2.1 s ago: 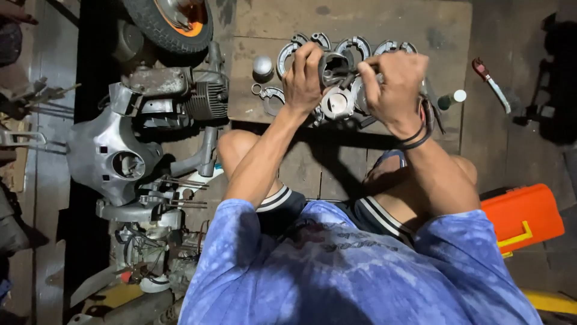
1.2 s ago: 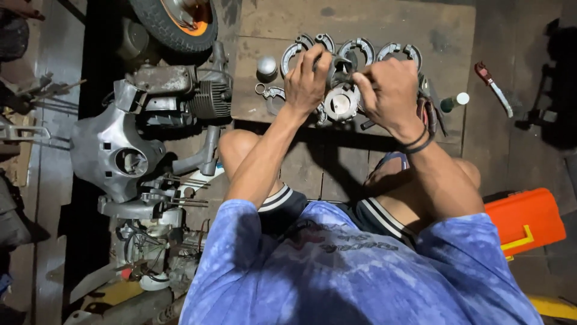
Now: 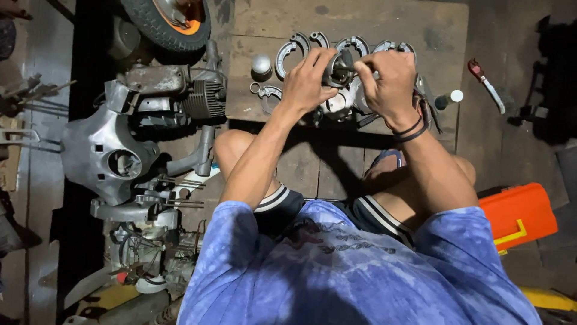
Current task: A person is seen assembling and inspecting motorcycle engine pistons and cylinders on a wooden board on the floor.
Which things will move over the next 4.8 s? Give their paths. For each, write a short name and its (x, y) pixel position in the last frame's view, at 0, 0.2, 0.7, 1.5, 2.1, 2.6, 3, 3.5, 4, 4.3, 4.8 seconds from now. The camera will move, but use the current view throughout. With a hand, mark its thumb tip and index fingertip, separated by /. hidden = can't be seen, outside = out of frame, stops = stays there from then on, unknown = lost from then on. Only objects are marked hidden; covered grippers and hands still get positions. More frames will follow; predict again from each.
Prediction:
left hand: (332, 88)/(334, 50) (332, 85)/(333, 48) (338, 85)/(339, 51) (342, 85)/(341, 52) (351, 81)/(337, 50) (349, 83)/(339, 49) (344, 84)/(339, 51) (338, 83)/(335, 53) (333, 89)/(338, 54) stops
right hand: (357, 63)/(359, 66) (354, 68)/(359, 71) (344, 76)/(345, 70) (349, 69)/(356, 67) (346, 73)/(351, 70) (345, 72)/(357, 75) (349, 71)/(350, 71) (346, 71)/(348, 70) (342, 74)/(348, 71) stops

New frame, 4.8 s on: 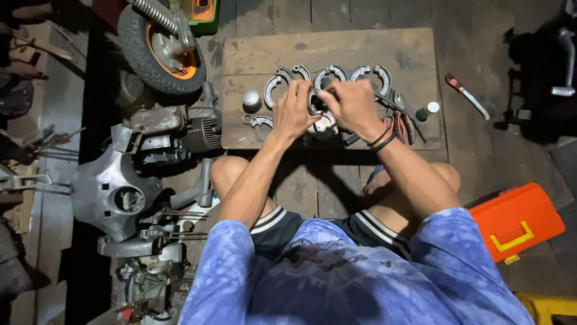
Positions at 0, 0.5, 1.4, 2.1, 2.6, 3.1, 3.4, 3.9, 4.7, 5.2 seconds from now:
thin metal hand tool: (325, 94) (323, 99) (327, 98) (329, 97) (323, 100) (325, 100) (326, 99) (324, 98) (329, 95) (357, 81)
right hand: (321, 95)/(328, 93) (318, 103)/(324, 101) (319, 99)/(324, 97) (323, 98)/(325, 98) (318, 105)/(322, 101) (319, 102)/(324, 100) (319, 103)/(325, 101) (320, 101)/(323, 99) (325, 94)/(328, 96) (364, 76)/(361, 79)

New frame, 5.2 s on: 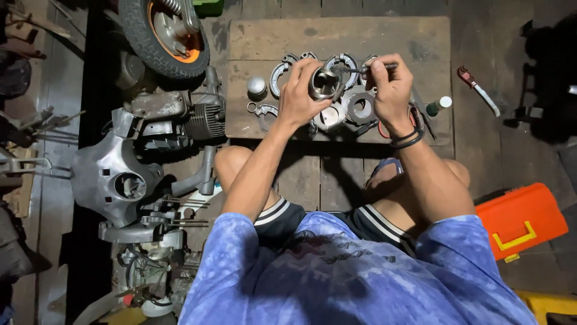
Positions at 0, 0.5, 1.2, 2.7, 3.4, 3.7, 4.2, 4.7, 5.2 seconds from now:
grey metal piston: (325, 84) (321, 84) (325, 94) (327, 90) (326, 94) (324, 86) (326, 92) (320, 97) (321, 98)
thin metal hand tool: (368, 69) (377, 59) (345, 89) (364, 74) (341, 88) (362, 74) (375, 67) (346, 95) (348, 90)
left hand: (329, 97)/(321, 64) (324, 105)/(323, 69) (342, 112)/(333, 86) (334, 107)/(329, 73) (337, 113)/(334, 79) (335, 102)/(325, 71) (325, 95)/(330, 82) (320, 82)/(327, 78) (326, 84)/(327, 80)
right hand: (376, 63)/(372, 67) (378, 59)/(376, 55) (338, 91)/(340, 90) (367, 76)/(364, 72) (331, 85)/(337, 84) (358, 76)/(354, 71) (378, 68)/(372, 65) (342, 98)/(336, 96) (342, 93)/(341, 92)

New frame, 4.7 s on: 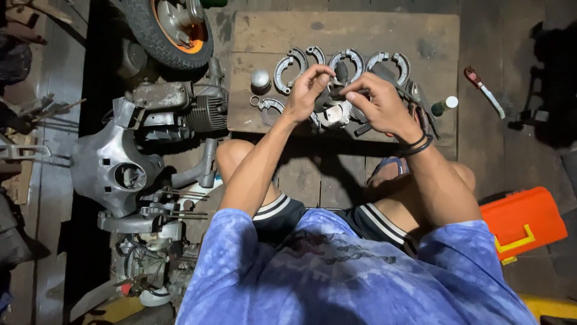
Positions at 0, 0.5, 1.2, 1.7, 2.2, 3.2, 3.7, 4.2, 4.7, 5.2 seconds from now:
thin metal hand tool: (353, 91) (355, 86) (351, 92) (350, 88) (350, 93) (367, 80) (383, 66) (386, 53) (361, 75) (358, 85)
left hand: (327, 78)/(334, 74) (333, 80)/(333, 76) (333, 80)/(332, 82) (332, 73)/(332, 82) (327, 72)/(331, 79) (324, 78)/(331, 73) (328, 83)/(334, 83) (330, 83)/(334, 81) (332, 81)/(333, 71) (337, 82)/(339, 84)
right hand: (349, 94)/(342, 92) (349, 89)/(348, 88) (350, 94)/(360, 90) (357, 86)/(366, 91) (350, 94)/(362, 91) (367, 79)/(370, 80) (390, 61)/(390, 63) (401, 57)/(400, 56) (367, 81)/(367, 73) (354, 89)/(351, 81)

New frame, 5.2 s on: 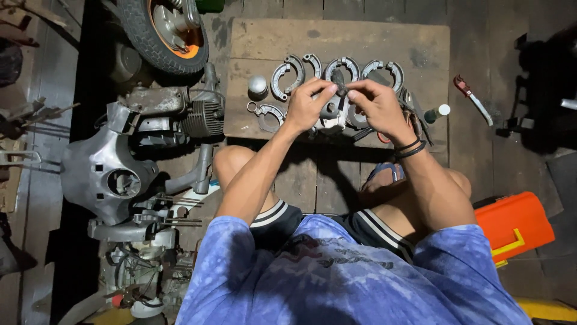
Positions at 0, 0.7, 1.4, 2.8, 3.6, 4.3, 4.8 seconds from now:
grey metal piston: (328, 106) (328, 103) (316, 93) (314, 96) (318, 101) (319, 96) (323, 107)
thin metal hand tool: (355, 91) (364, 78) (379, 68) (375, 69) (336, 101) (340, 95) (339, 103)
left hand: (334, 88)/(336, 90) (328, 85)/(330, 84) (311, 72)/(317, 74) (300, 67)/(318, 70) (312, 72)/(320, 82) (305, 66)/(319, 72) (319, 76)/(327, 84)
right hand: (351, 95)/(348, 87) (364, 83)/(359, 74) (382, 73)/(381, 62) (376, 77)/(378, 67) (333, 107)/(337, 103) (346, 97)/(345, 97) (334, 105)/(336, 103)

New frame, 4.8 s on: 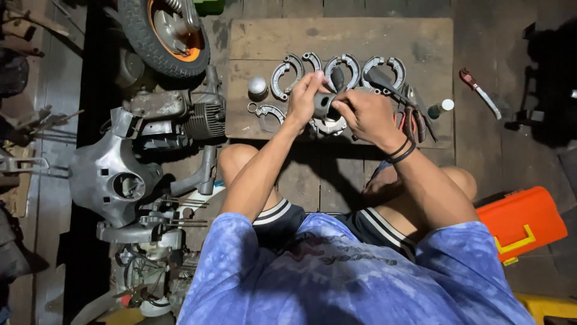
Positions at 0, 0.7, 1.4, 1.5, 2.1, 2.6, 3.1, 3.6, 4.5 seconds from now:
left hand: (320, 75)/(328, 83) (306, 72)/(314, 79) (310, 73)/(316, 81) (311, 73)/(316, 82) (313, 76)/(316, 83) (313, 73)/(318, 80) (318, 74)/(320, 82) (310, 72)/(313, 79) (310, 73)/(314, 81)

